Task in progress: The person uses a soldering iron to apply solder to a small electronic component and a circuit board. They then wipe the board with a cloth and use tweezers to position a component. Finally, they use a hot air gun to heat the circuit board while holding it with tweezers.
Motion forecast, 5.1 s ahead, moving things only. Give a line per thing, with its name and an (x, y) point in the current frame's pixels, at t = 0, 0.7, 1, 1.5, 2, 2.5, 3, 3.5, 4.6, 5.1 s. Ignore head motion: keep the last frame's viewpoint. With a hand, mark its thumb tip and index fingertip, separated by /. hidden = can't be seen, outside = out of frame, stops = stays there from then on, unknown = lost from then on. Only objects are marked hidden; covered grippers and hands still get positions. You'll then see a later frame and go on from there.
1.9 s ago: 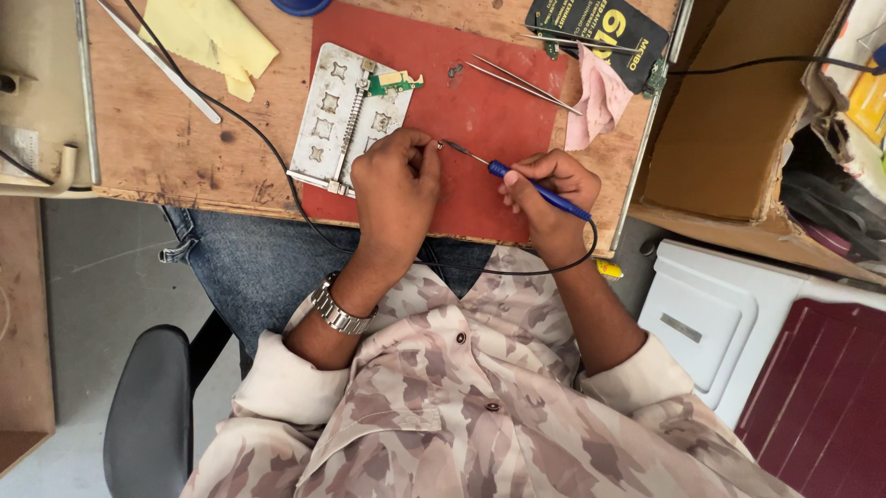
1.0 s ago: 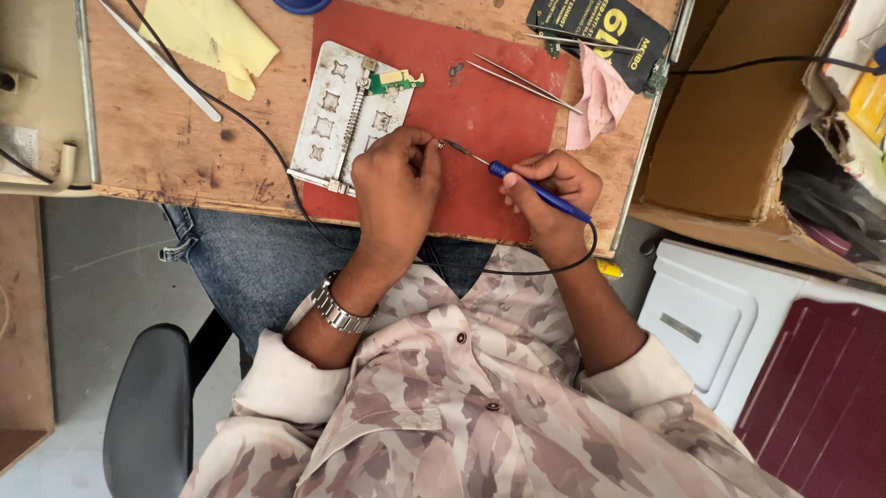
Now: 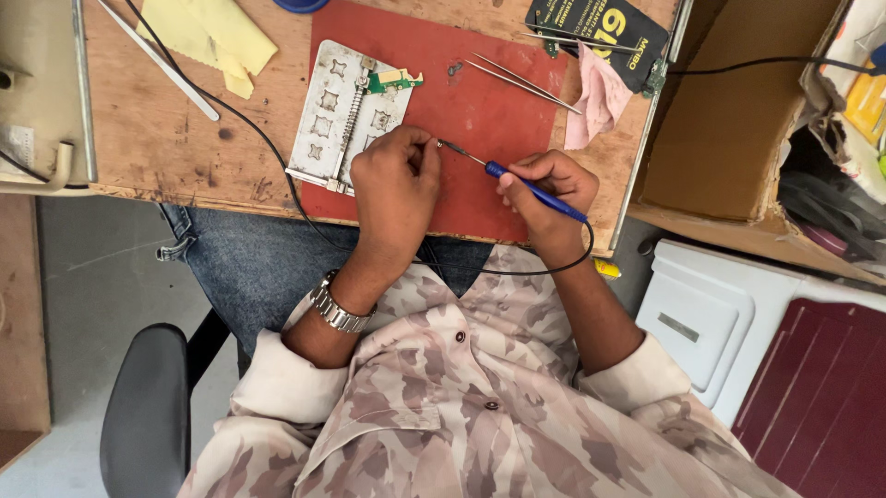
blue-handled soldering iron: (521, 183) (523, 183) (523, 182) (523, 182) (524, 183) (524, 182) (518, 141) (478, 150) (472, 147) (468, 144)
right hand: (506, 176)/(516, 177) (507, 176)/(518, 177) (510, 175)/(518, 176) (509, 175)/(519, 176) (510, 174)/(521, 177) (510, 174)/(520, 177) (505, 135)/(516, 134) (464, 138)/(474, 139) (458, 140)/(466, 139) (457, 139)/(462, 136)

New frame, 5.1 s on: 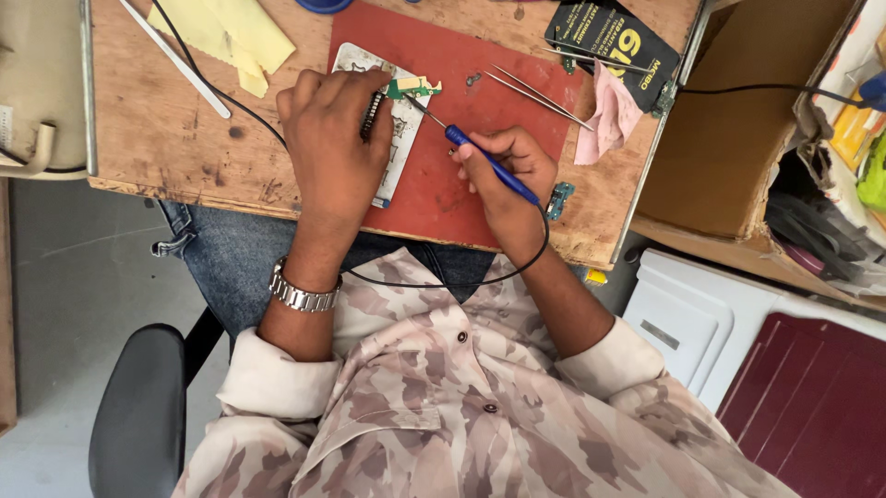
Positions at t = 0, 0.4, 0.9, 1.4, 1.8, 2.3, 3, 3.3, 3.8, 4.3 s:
blue-handled soldering iron: (479, 155) (481, 159) (482, 160) (484, 158) (489, 155) (489, 155) (515, 156) (525, 156) stops
right hand: (469, 149)/(473, 146) (469, 150)/(475, 150) (470, 152)/(476, 153) (473, 149)/(480, 150) (478, 147)/(483, 148) (477, 147)/(484, 148) (508, 145)/(513, 149) (520, 144)/(524, 152) stops

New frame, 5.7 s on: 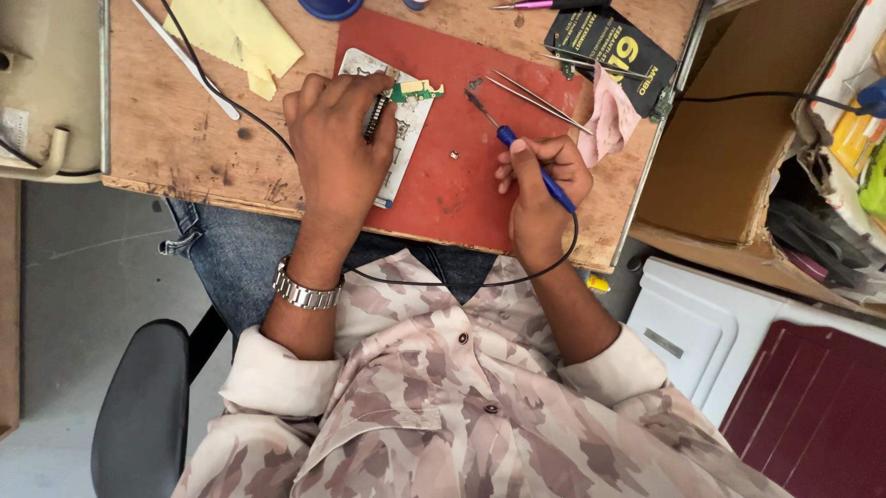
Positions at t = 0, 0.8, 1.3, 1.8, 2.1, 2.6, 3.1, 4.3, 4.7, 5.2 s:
blue-handled soldering iron: (525, 156) (540, 154) (535, 154) (531, 153) (533, 154) (531, 153) (529, 152) (538, 148) (514, 156) (489, 159)
left hand: (391, 106)/(387, 81) (391, 106)/(387, 81) (392, 106)/(388, 81) (390, 105)/(386, 81) (391, 105)/(387, 81) (391, 106)/(387, 81) (391, 105)/(387, 81) (390, 104)/(385, 82) (392, 108)/(388, 81) (394, 113)/(401, 97)
right hand: (521, 144)/(523, 153) (542, 138)/(544, 155) (535, 140)/(538, 157) (532, 137)/(535, 152) (533, 139)/(534, 152) (529, 137)/(531, 153) (526, 136)/(529, 149) (540, 134)/(541, 149) (506, 146)/(514, 149) (476, 156)/(484, 150)

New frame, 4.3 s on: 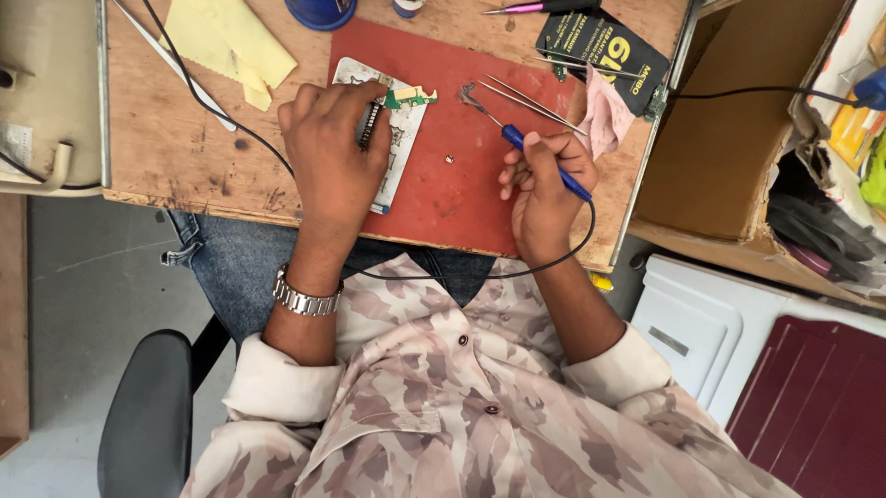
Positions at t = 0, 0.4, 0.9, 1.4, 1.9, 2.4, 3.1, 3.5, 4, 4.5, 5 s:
blue-handled soldering iron: (533, 151) (509, 160) (485, 162) (487, 163) (489, 163) (487, 161) (482, 161) (481, 162) (481, 162) (520, 158) (520, 160)
left hand: (384, 110)/(379, 89) (386, 114)/(382, 88) (389, 120)/(395, 103) stops
right hand: (535, 137)/(536, 152) (501, 149)/(509, 152) (471, 160)/(479, 153) (475, 160)/(483, 156) (475, 159)/(484, 155) (474, 158)/(483, 154) (469, 160)/(477, 153) (468, 160)/(475, 154) (468, 159)/(475, 152) (515, 147)/(519, 156) (515, 145)/(519, 158)

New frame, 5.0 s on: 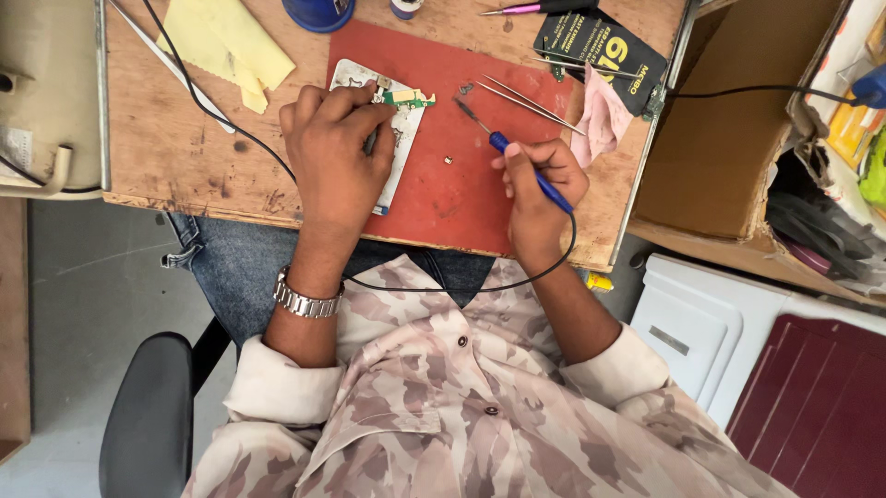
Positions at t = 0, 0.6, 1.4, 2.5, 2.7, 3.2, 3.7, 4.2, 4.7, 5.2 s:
blue-handled soldering iron: (519, 160) (519, 159) (520, 161) (528, 154) (531, 156) (529, 157) (527, 158) (540, 156) (500, 157) (482, 161)
right hand: (513, 145)/(518, 158) (517, 144)/(520, 159) (517, 146)/(519, 161) (528, 142)/(530, 152) (529, 142)/(531, 154) (529, 142)/(532, 156) (525, 143)/(527, 156) (545, 142)/(545, 159) (498, 147)/(503, 156) (469, 154)/(476, 153)

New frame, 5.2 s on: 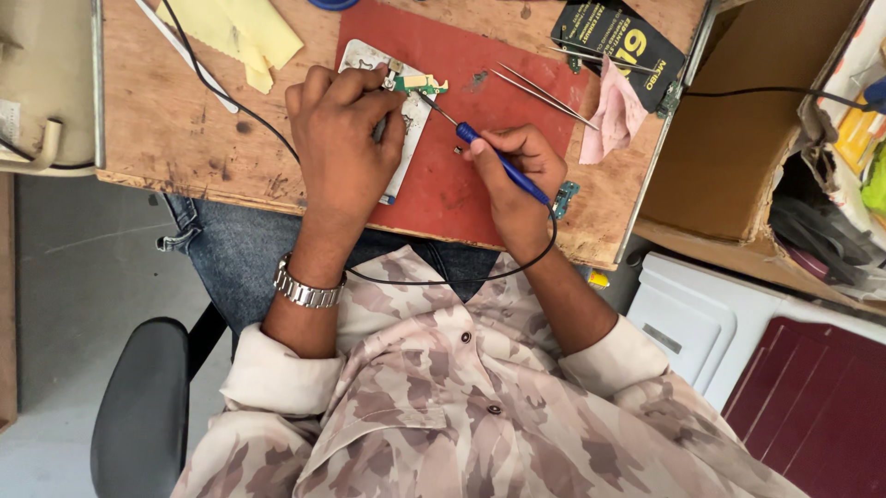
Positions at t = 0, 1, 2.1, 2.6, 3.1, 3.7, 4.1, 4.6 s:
blue-handled soldering iron: (490, 152) (486, 153) (486, 151) (486, 152) (486, 153) (489, 153) (487, 155) (522, 152)
right hand: (477, 144)/(485, 143) (476, 142)/(483, 144) (473, 143)/(480, 144) (474, 145)/(482, 144) (475, 145)/(482, 146) (477, 144)/(484, 145) (476, 145)/(484, 146) (515, 140)/(524, 148)

